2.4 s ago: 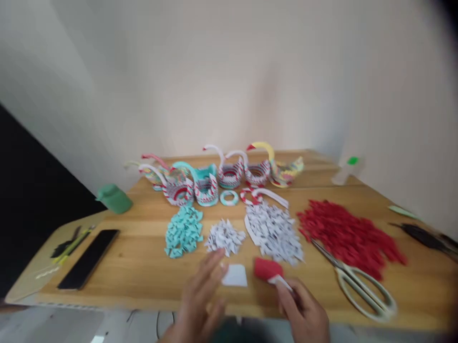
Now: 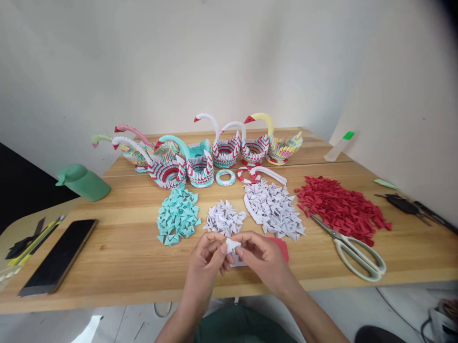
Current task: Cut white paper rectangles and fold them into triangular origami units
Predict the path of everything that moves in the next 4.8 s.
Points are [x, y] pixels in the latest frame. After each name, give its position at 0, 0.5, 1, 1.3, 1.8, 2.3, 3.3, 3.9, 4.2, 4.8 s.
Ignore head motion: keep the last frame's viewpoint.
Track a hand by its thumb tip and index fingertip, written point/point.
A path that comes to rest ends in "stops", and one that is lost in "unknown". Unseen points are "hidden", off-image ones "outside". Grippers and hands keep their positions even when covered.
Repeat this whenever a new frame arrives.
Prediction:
small folded white paper: [233, 246] [237, 241] [236, 245] [239, 244] [247, 243] [242, 243] [250, 242] [253, 245] [254, 241] [248, 246]
left hand: [227, 244]/[224, 243] [228, 248]/[235, 247] [228, 247]/[233, 250] [230, 247]/[239, 249] [236, 246]/[250, 236] [235, 241]/[240, 227] [242, 245]/[252, 235] [248, 247]/[258, 237] [242, 244]/[245, 227] [242, 252]/[252, 245]
right hand: [236, 247]/[230, 244] [240, 246]/[231, 243] [240, 246]/[232, 244] [241, 247]/[234, 243] [246, 244]/[242, 243] [251, 243]/[242, 235] [252, 239]/[248, 236] [257, 239]/[251, 239] [263, 243]/[252, 225] [256, 248]/[245, 227]

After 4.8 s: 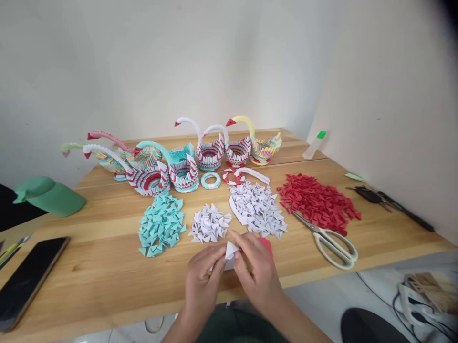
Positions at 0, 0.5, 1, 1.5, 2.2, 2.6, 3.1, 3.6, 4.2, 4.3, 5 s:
left hand: [226, 256]/[236, 248] [225, 250]/[227, 259] [227, 247]/[228, 259] [228, 240]/[227, 252] [223, 249]/[225, 259] [224, 248]/[227, 256] [225, 246]/[226, 255] [223, 247]/[225, 258] [223, 247]/[224, 258] [224, 246]/[225, 257] [230, 244]/[235, 250]
right hand: [240, 251]/[227, 231] [232, 259]/[223, 242] [232, 243]/[233, 251] [235, 240]/[233, 247] [233, 242]/[228, 245] [232, 240]/[230, 245] [232, 240]/[231, 247] [229, 243]/[226, 247] [230, 245]/[226, 248] [231, 244]/[227, 247] [240, 239]/[238, 244]

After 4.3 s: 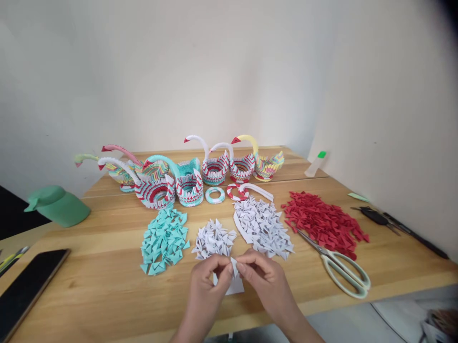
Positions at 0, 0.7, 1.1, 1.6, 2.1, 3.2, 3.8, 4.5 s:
small folded white paper: [234, 266] [244, 263] [242, 264] [242, 263] [241, 264] [243, 263] [238, 263] [242, 269]
left hand: [231, 264]/[231, 276] [237, 262]/[242, 269] [237, 268]/[240, 278] [240, 263]/[242, 273] [237, 262]/[238, 274] [244, 267]/[240, 271] [240, 269]/[241, 264] [230, 267]/[239, 267]
right hand: [237, 262]/[233, 265] [247, 257]/[245, 263] [246, 259]/[243, 265] [245, 258]/[242, 265] [244, 259]/[241, 262] [248, 264]/[244, 266] [251, 266]/[239, 261] [249, 273]/[246, 268]

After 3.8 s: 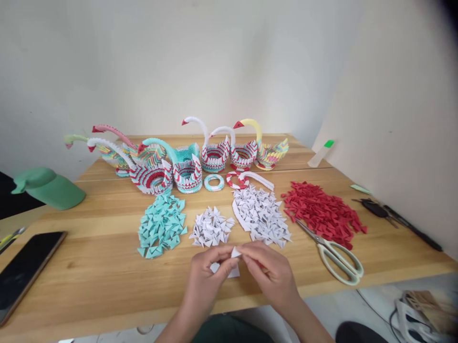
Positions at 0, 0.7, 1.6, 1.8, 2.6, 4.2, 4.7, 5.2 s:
small folded white paper: [235, 252] [240, 259] [240, 262] [241, 264] [244, 265] [247, 257] [238, 253] [227, 253]
left hand: [237, 258]/[238, 253] [227, 256]/[236, 257] [237, 263]/[241, 263] [238, 264]/[244, 266] [242, 264]/[242, 271] [245, 255]/[244, 268] [232, 252]/[233, 261] [227, 245]/[226, 260]
right hand: [248, 256]/[236, 251] [246, 263]/[244, 258] [247, 261]/[238, 263] [246, 261]/[240, 263] [251, 263]/[242, 265] [255, 259]/[246, 259] [255, 265]/[243, 259] unknown

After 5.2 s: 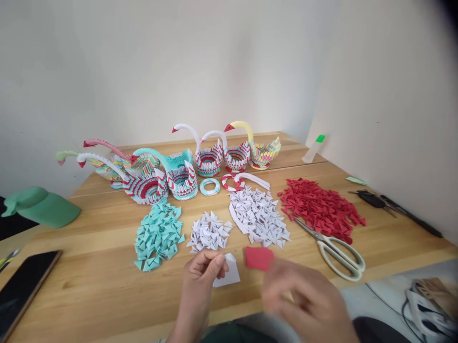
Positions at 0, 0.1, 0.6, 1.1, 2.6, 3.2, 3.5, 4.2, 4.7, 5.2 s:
small folded white paper: [223, 259] [223, 261] [231, 262] [231, 264] [232, 247] [224, 240] [220, 245] [218, 239] stops
white-handled scissors: [328, 247] [328, 247] [328, 247] [328, 247] [328, 247] [327, 258] [278, 286] [264, 272] [257, 269] [260, 275]
left hand: [223, 252]/[223, 267] [223, 254]/[223, 267] [226, 260]/[228, 268] [227, 261]/[228, 270] [232, 246]/[232, 242] [222, 238]/[221, 237] [217, 241]/[219, 240] [216, 234]/[221, 234] [220, 233]/[222, 232] [215, 232]/[219, 234]

